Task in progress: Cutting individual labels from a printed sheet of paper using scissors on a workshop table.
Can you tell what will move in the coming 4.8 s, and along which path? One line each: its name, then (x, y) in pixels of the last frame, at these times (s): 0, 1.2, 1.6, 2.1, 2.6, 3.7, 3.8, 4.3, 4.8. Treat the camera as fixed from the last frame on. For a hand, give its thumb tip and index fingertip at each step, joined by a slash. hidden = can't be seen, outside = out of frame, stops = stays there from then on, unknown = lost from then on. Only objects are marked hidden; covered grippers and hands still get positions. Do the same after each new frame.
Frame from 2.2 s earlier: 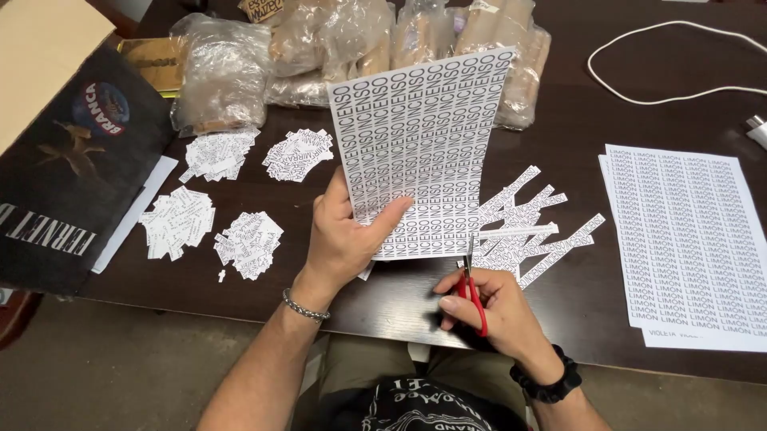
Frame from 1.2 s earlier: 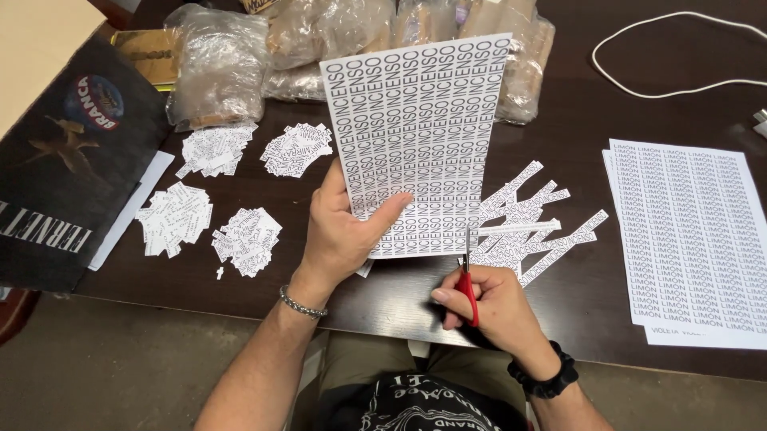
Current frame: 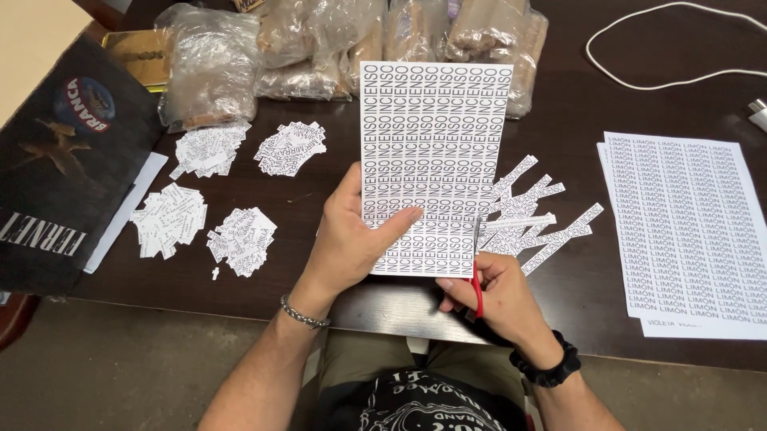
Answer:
white label sheet printed INCIENSO: (429, 171) (437, 196) (438, 207) (437, 220) (429, 228) (430, 259) (429, 262) (432, 269) (424, 253)
red-handled scissors: (476, 268) (483, 262) (483, 260) (484, 255) (481, 259) (487, 251) (485, 254) (489, 251) (521, 217)
left hand: (417, 206)/(400, 164) (420, 227)/(405, 187) (409, 240)/(398, 198) (413, 249)/(403, 205) (422, 208)/(408, 192) (441, 214)/(424, 184) (440, 216)/(422, 186) (442, 225)/(425, 192) (432, 215)/(415, 180)
right hand: (436, 283)/(441, 285) (433, 271)/(441, 262) (430, 270)/(442, 260) (433, 270)/(447, 262) (436, 276)/(443, 258) (437, 261)/(443, 257) (436, 263)/(443, 255) (437, 258)/(445, 247) (487, 219)/(478, 225)

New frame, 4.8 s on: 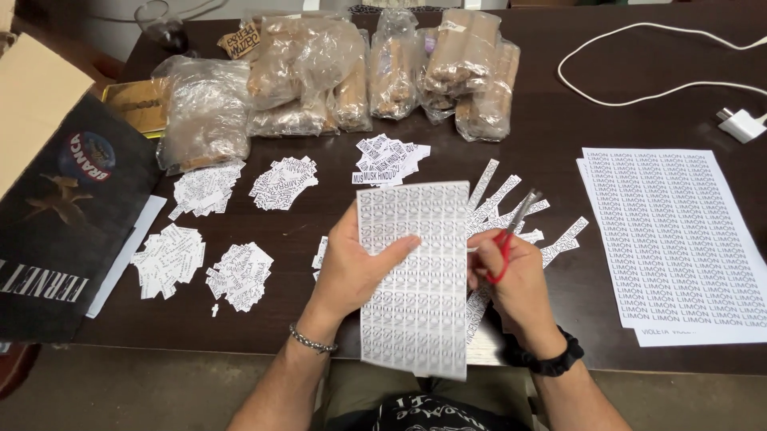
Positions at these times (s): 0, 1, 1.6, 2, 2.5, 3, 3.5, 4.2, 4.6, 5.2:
white label sheet printed INCIENSO: (413, 278) (402, 168) (409, 178) (408, 170) (414, 178) (423, 186) (428, 195) (434, 213) (437, 223) (418, 240)
red-handled scissors: (507, 236) (455, 294) (458, 289) (460, 287) (464, 287) (467, 284) (473, 281) (477, 276) (477, 274) (471, 281)
left hand: (418, 240)/(400, 208) (404, 214)/(378, 180) (408, 221)/(386, 180) (409, 219)/(384, 175) (416, 227)/(392, 181) (420, 232)/(400, 182) (419, 239)/(401, 195) (425, 254)/(409, 209) (423, 262)/(408, 216) (421, 220)/(403, 200)
right hand: (474, 239)/(467, 245) (426, 313)/(423, 304) (431, 309)/(430, 304) (428, 304)/(435, 315) (432, 301)/(435, 312) (432, 297)/(454, 322) (436, 302)/(442, 305) (434, 296)/(442, 294) (424, 288)/(438, 284) (432, 304)/(440, 296)

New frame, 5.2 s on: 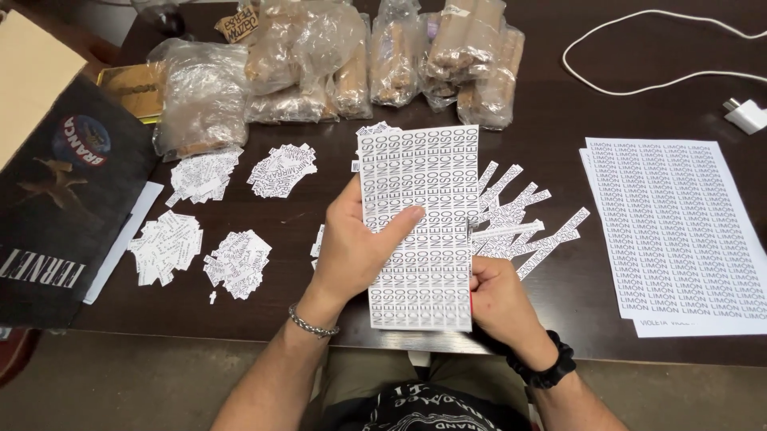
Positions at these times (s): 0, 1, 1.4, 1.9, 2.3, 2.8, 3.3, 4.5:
white label sheet printed INCIENSO: (418, 227) (419, 255) (419, 269) (418, 281) (416, 281) (418, 278) (416, 259) (410, 161)
red-handled scissors: (471, 271) (469, 265) (468, 262) (468, 260) (467, 272) (468, 270) (501, 230) (453, 284)
left hand: (422, 207)/(403, 187) (418, 231)/(401, 193) (418, 242)/(400, 203) (422, 251)/(404, 217) (408, 227)/(401, 241) (411, 232)/(406, 242) (404, 222)/(398, 234) (407, 210)/(381, 202)
right hand: (431, 294)/(440, 285) (426, 280)/(439, 281) (414, 270)/(435, 276) (414, 273)/(430, 275) (429, 283)/(434, 275) (421, 280)/(426, 268) (455, 247)/(460, 234) (426, 305)/(425, 305)

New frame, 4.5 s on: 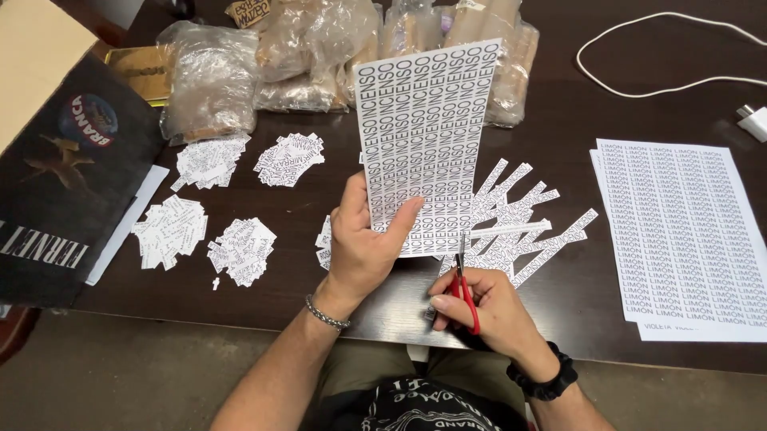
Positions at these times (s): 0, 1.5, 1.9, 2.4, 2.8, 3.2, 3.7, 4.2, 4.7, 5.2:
white label sheet printed INCIENSO: (424, 153) (426, 164) (433, 177) (438, 188) (444, 198) (444, 203) (435, 217) (434, 232) (434, 245) (431, 258)
red-handled scissors: (460, 280) (462, 275) (468, 271) (474, 268) (476, 263) (476, 263) (474, 272) (473, 267) stops
left hand: (418, 203)/(393, 194) (423, 210)/(400, 180) (423, 218)/(403, 182) (431, 226)/(409, 188) (434, 234)/(415, 192) (432, 238)/(414, 197) (416, 213)/(400, 188) (422, 212)/(404, 190) (431, 219)/(414, 189) (423, 222)/(408, 203)
right hand: (432, 299)/(430, 300) (426, 287)/(434, 306) (432, 285)/(439, 294) (434, 280)/(443, 286) (435, 282)/(443, 281) (430, 275)/(439, 269) (430, 283)/(448, 288) (432, 283)/(458, 290) (418, 273)/(435, 276) (424, 277)/(433, 263)

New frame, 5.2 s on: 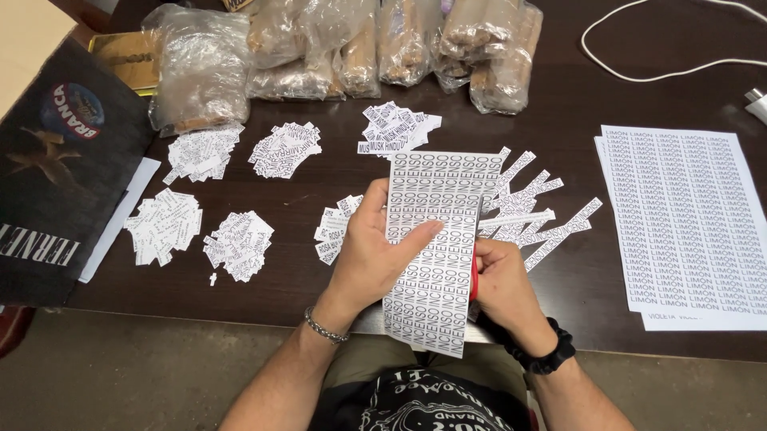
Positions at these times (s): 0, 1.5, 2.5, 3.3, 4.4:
white label sheet printed INCIENSO: (434, 251) (435, 271) (463, 220) (431, 155) (430, 147)
red-handled scissors: (476, 254) (481, 252) (534, 217) (459, 271) (463, 266)
left hand: (425, 215)/(410, 195) (441, 215)/(432, 225) (478, 245)/(464, 229) (412, 190)/(387, 162) (418, 196)/(393, 157)
right hand: (426, 270)/(435, 255) (432, 269)/(441, 258) (482, 217)/(503, 203) (423, 299)/(422, 279) (426, 283)/(430, 287)

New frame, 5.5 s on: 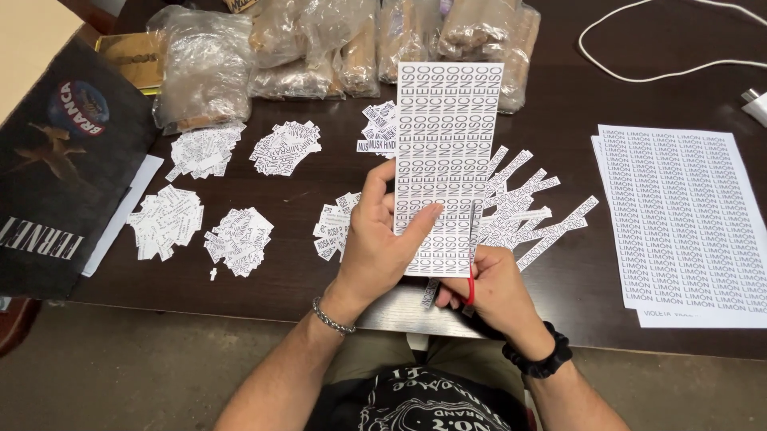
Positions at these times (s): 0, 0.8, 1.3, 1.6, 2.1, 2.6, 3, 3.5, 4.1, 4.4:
white label sheet printed INCIENSO: (442, 171) (444, 192) (434, 206) (437, 223) (440, 236) (431, 237) (434, 257) (437, 264) (435, 267) (433, 271)
left hand: (431, 211)/(410, 163) (437, 225)/(417, 180) (429, 201)/(420, 218) (433, 209)/(428, 222) (436, 221)/(433, 233) (438, 213)/(428, 225) (442, 208)/(433, 224) (440, 218)/(430, 232) (443, 202)/(434, 219) (445, 212)/(438, 228)
right hand: (435, 274)/(440, 279) (432, 277)/(442, 274) (445, 284)/(448, 272) (419, 276)/(432, 267) (421, 266)/(437, 265) (436, 279)/(446, 277) (422, 270)/(438, 269) (430, 269)/(443, 268) (430, 277)/(437, 264) (427, 269)/(435, 261)

